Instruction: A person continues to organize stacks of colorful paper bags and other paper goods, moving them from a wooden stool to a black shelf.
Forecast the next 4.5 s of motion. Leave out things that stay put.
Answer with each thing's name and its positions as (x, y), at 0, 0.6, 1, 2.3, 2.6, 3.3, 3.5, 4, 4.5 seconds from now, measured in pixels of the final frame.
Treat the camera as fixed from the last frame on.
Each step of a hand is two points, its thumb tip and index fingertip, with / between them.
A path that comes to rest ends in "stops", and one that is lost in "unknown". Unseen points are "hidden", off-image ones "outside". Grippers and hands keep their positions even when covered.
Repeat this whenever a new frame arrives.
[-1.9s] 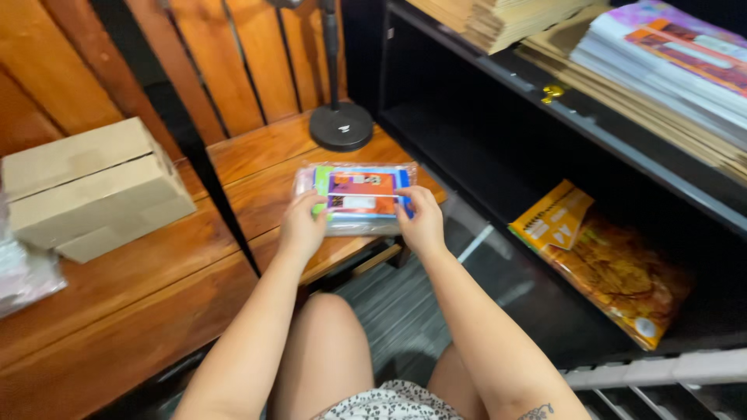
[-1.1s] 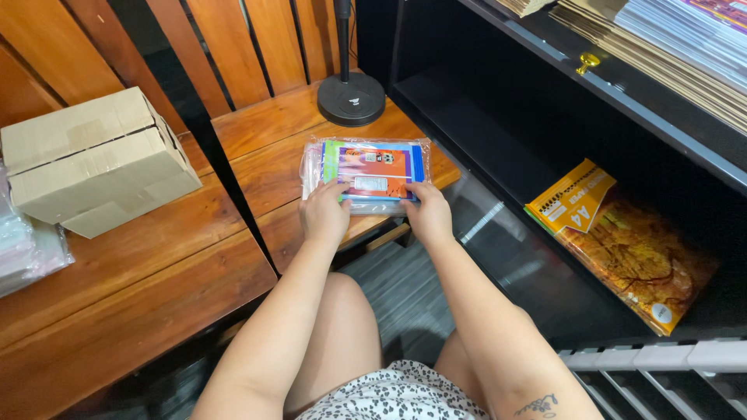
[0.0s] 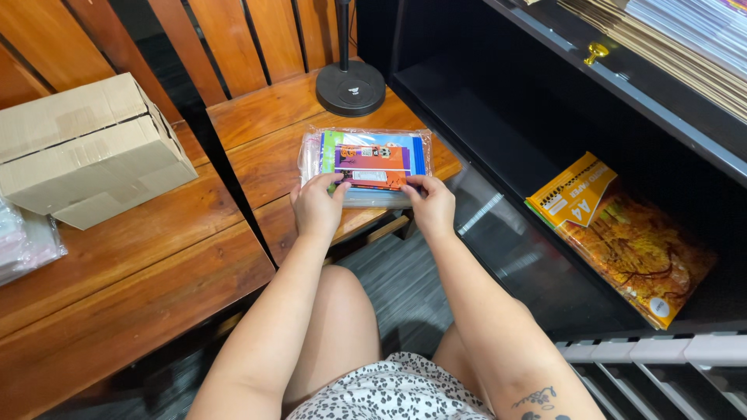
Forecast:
orange and purple Halloween packet: (372, 167) (373, 165) (371, 163) outside outside outside outside outside outside
left hand: (351, 185)/(347, 177) (352, 182)/(347, 176) (351, 180)/(344, 174) outside outside outside outside (698, 30)/outside (387, 146)/(385, 133)
right hand: (403, 191)/(406, 180) (406, 189)/(407, 178) (405, 186)/(406, 175) outside outside outside outside outside (574, 106)/(575, 96)

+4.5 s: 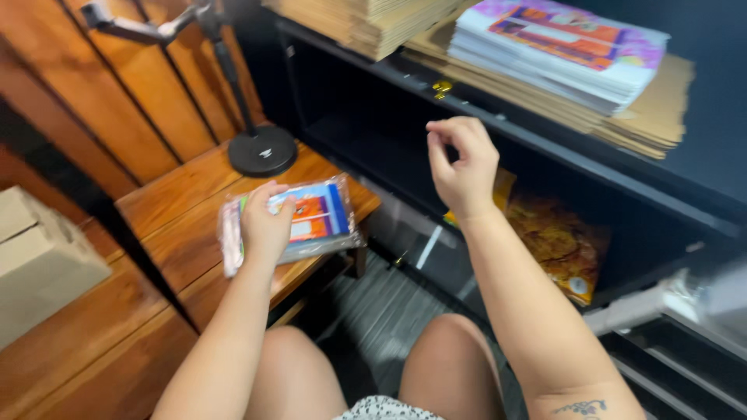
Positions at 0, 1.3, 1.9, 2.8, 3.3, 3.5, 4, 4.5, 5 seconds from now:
orange packet with purple edges: (306, 218) (277, 225) (273, 225) (271, 210) (410, 60) (501, 17) outside (587, 16) (585, 23)
left hand: (296, 201)/(290, 190) (273, 256)/(273, 238) (269, 242)/(267, 238) (254, 209)/(252, 209) (354, 83)/(352, 81) (422, 40)/(423, 28) (528, 0)/outside (523, 17)/(530, 14) (534, 41)/(529, 12)
right hand: (435, 139)/(430, 133) (327, 243)/(322, 228) (331, 230)/(324, 225) (341, 197)/(338, 192) (488, 89)/(489, 78) (561, 57)/(566, 48) (633, 45)/(636, 36) (616, 58)/(610, 51) (615, 69)/(607, 60)

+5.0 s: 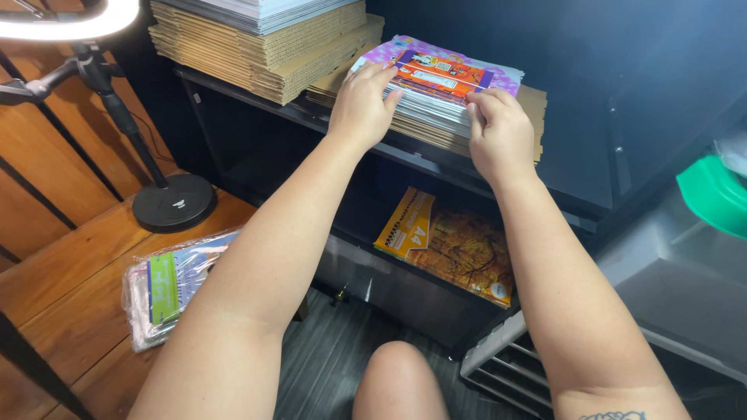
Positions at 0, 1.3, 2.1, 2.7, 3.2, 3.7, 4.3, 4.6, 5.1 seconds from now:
blue and green printed bag pack: (187, 275) (187, 275) (188, 287) (193, 303) (198, 298) (211, 227) (318, 79) (408, 39) (446, 41)
left hand: (407, 89)/(399, 66) (167, 321)/(153, 312) (169, 322)/(152, 320) (166, 331)/(157, 327) (163, 330)/(150, 321) (143, 283)/(121, 267) (255, 134)/(212, 95) (347, 76)/(327, 41) (397, 54)/(391, 28)
right hand: (474, 108)/(467, 101) (278, 283)/(279, 266) (273, 281)/(279, 275) (259, 308)/(266, 304) (261, 310)/(268, 304) (289, 251)/(293, 239) (410, 122)/(423, 93) (491, 74)/(491, 57) (509, 65)/(514, 51)

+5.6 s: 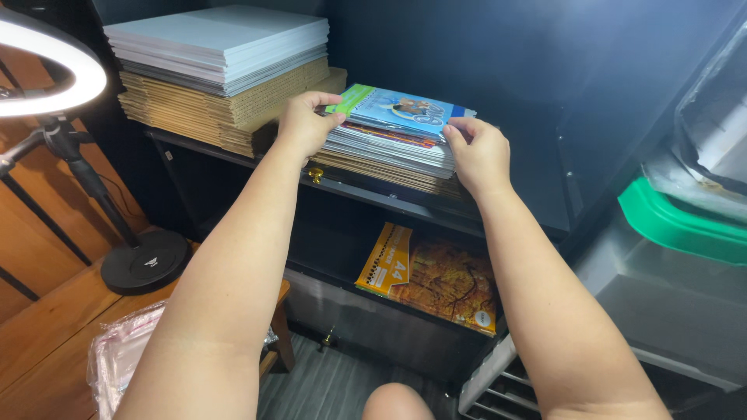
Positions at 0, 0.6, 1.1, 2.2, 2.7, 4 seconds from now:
clear plastic bag pack with pink strip: (126, 348) (126, 348) (126, 348) (126, 348) (126, 368) (105, 394)
left hand: (350, 122)/(346, 100) (347, 124)/(341, 109) (233, 263)/(218, 249) (107, 402)/(77, 408) (129, 393)/(107, 399) outside
right hand: (449, 126)/(450, 121) (448, 142)/(446, 141) (481, 171)/(467, 163) (261, 330)/(270, 326) (253, 331)/(263, 327) (245, 339)/(256, 343)

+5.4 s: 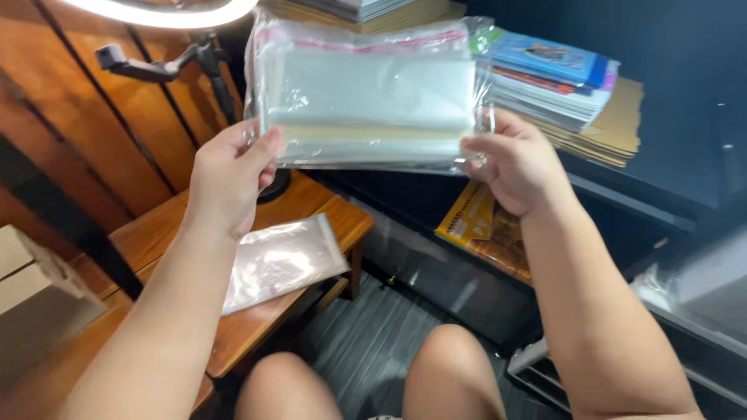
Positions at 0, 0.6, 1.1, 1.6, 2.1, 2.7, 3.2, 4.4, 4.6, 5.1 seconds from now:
clear plastic bag pack with pink strip: (369, 96) (536, 17) (539, 24) (526, 59) (528, 51) (521, 62) stops
thin clear plastic bag pack: (280, 262) (280, 262) (280, 262) (280, 262) (280, 262) (280, 262) (280, 262) (255, 267) (257, 267) (262, 268)
left hand: (279, 136)/(273, 128) (446, 13)/(437, 16) (463, 5)/(457, 12) (456, 30)/(436, 31) (439, 23)/(438, 19) (300, 207)/(295, 198) (203, 304)/(194, 300) (228, 307)/(212, 298) (224, 305)/(212, 300) (220, 306)/(207, 295)
right hand: (458, 143)/(462, 122) (610, 78)/(614, 64) (596, 67)/(604, 64) (585, 96)/(596, 96) (597, 84)/(610, 77) (496, 161)/(508, 142) (353, 249)/(354, 241) (333, 273)/(335, 273) (331, 277)/(333, 274) (327, 278)/(329, 270)

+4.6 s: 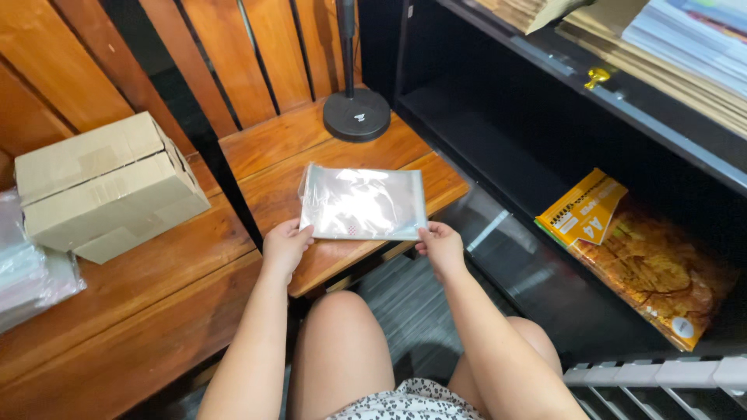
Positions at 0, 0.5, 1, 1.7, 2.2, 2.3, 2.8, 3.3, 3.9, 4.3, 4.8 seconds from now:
clear plastic bag pack with pink strip: (714, 12) (714, 12) (714, 12) (714, 12) (714, 12) (714, 12) (714, 12) (714, 12) outside outside outside
thin clear plastic bag pack: (363, 203) (370, 206) (438, 143) outside outside outside outside outside outside outside outside
thin stack of flat brown cardboard: (659, 77) (659, 77) (659, 77) (659, 77) (659, 77) (659, 77) (659, 77) outside outside outside outside
stack of purple and white paper bags: (694, 41) (694, 41) (694, 41) (694, 41) (694, 41) (694, 41) (694, 41) (694, 41) outside outside outside
left hand: (318, 229)/(307, 221) (314, 228)/(304, 214) (335, 182)/(336, 165) outside outside outside outside (625, 68)/(622, 33) (631, 64)/(623, 31) (654, 55)/(643, 22) (670, 39)/(649, 10)
right hand: (420, 230)/(421, 229) (416, 231)/(419, 224) (503, 175)/(502, 168) outside outside outside outside outside outside outside outside

